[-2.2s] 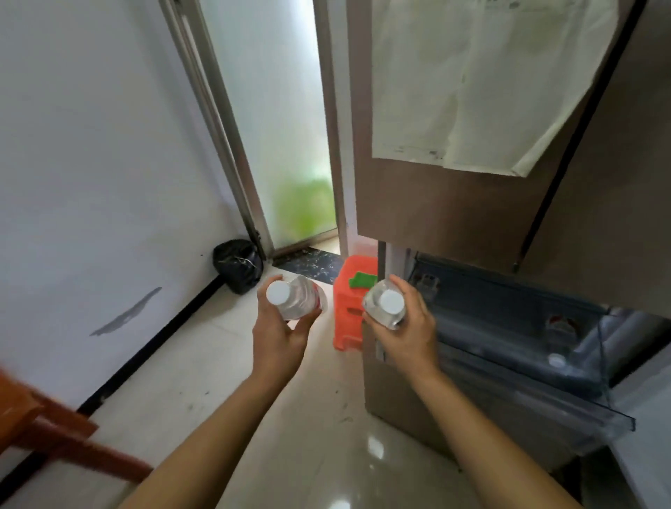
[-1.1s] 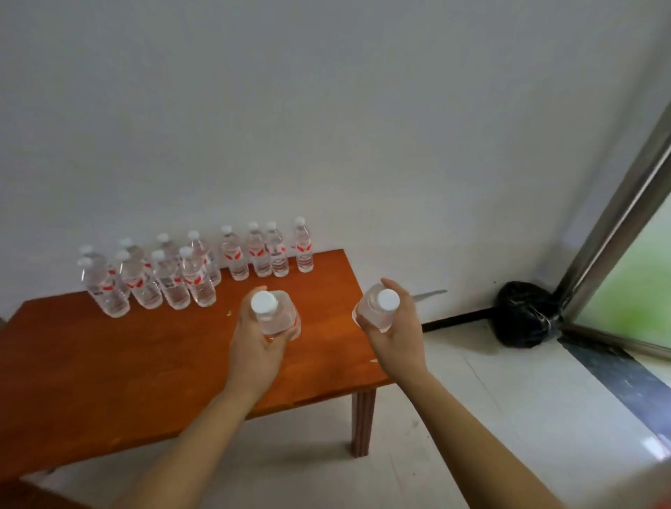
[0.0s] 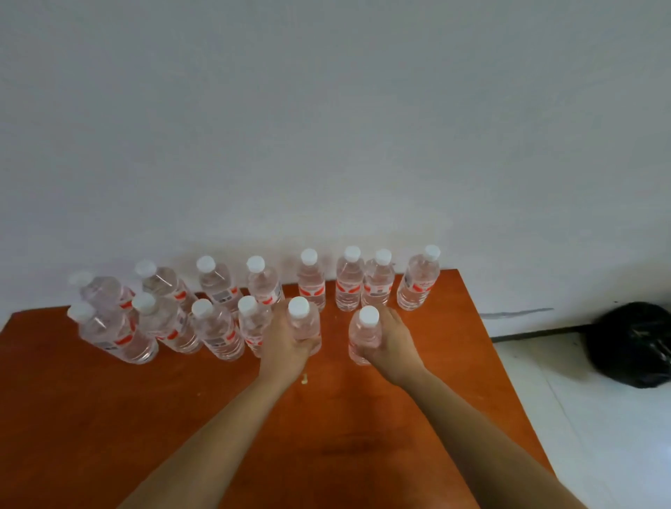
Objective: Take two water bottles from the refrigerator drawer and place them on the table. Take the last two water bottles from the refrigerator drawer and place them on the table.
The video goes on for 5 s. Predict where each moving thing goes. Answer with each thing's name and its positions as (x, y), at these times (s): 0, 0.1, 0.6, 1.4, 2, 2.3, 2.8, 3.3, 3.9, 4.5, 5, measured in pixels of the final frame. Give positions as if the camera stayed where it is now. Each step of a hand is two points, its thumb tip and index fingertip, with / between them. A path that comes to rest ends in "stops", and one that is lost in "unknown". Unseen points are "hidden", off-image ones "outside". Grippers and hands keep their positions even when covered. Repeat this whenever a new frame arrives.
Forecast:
clear water bottle with red label: (364, 335) (359, 331) (347, 318) (341, 310) stops
left hand: (323, 338)/(302, 303) (322, 333)/(303, 297) (320, 325)/(307, 293) outside unknown
right hand: (354, 347)/(364, 311) (350, 342)/(358, 305) (333, 320)/(348, 281) outside unknown

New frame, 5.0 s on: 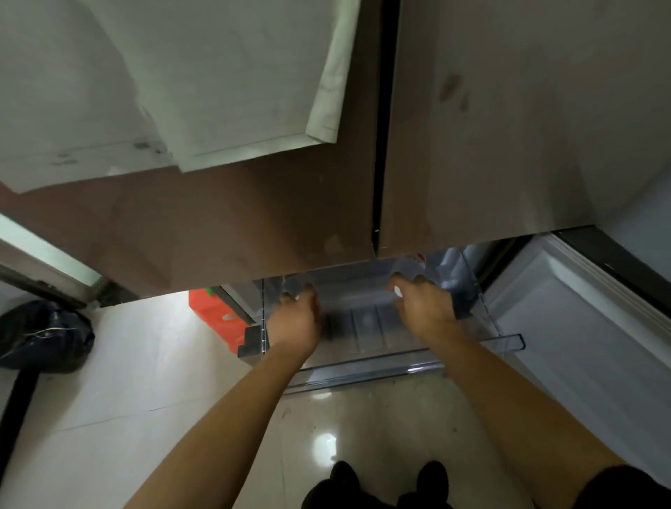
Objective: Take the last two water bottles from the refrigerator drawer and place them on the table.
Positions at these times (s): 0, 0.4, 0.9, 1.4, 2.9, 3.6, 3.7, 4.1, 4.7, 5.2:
clear water bottle with red label: (297, 289) (308, 320) (318, 322) (301, 323) hidden hidden hidden hidden hidden hidden
clear water bottle with red label: (409, 271) (410, 315) (412, 312) (398, 305) hidden hidden hidden hidden hidden hidden
left hand: (313, 310)/(308, 294) (320, 311)/(303, 307) (330, 338)/(303, 313) (326, 333)/(291, 302) unknown
right hand: (400, 296)/(395, 282) (410, 290)/(425, 279) (390, 327)/(414, 276) (385, 328)/(401, 280) unknown

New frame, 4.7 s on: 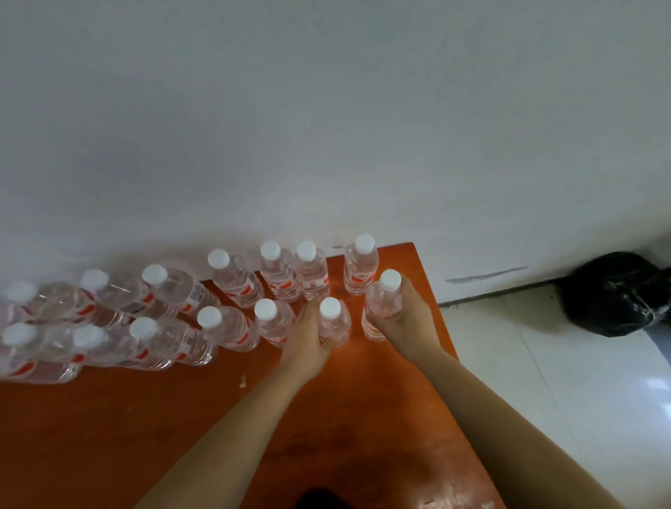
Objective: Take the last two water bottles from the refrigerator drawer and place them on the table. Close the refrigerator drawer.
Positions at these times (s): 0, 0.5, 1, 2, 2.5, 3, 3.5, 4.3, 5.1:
clear water bottle with red label: (333, 321) (335, 320) (335, 346) hidden hidden hidden hidden hidden hidden
clear water bottle with red label: (382, 304) (377, 310) (375, 333) hidden hidden hidden hidden hidden hidden
left hand: (344, 334)/(326, 295) (345, 336)/(326, 294) (339, 317)/(317, 268) unknown
right hand: (367, 311)/(386, 277) (362, 325)/(378, 282) (394, 313)/(421, 266) unknown

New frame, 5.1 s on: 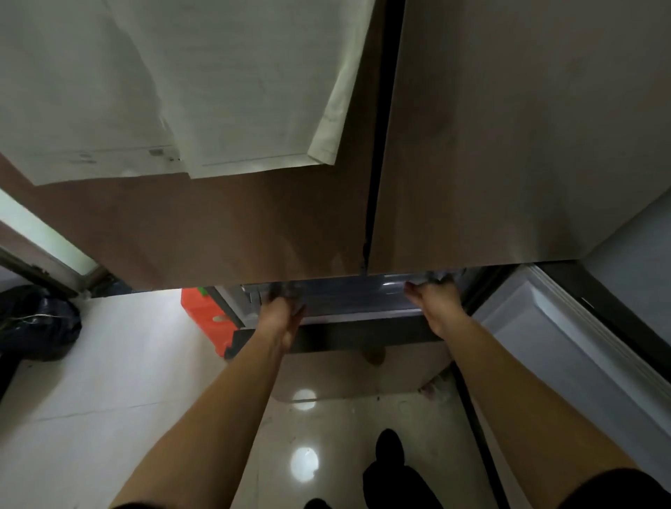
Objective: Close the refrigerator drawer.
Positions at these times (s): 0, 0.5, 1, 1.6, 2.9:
clear plastic refrigerator drawer: (351, 295) (353, 292) (333, 281) stops
refrigerator compartment door with white lining: (587, 367) (587, 367) (587, 367) (621, 428) (389, 307)
left hand: (293, 304)/(290, 285) (299, 310)/(285, 280) (359, 323)/(341, 297) (657, 488)/(601, 435) (135, 427)/(180, 425)
right hand: (411, 291)/(425, 275) (403, 292)/(412, 279) (515, 335)/(522, 311) outside (297, 383)/(368, 375)

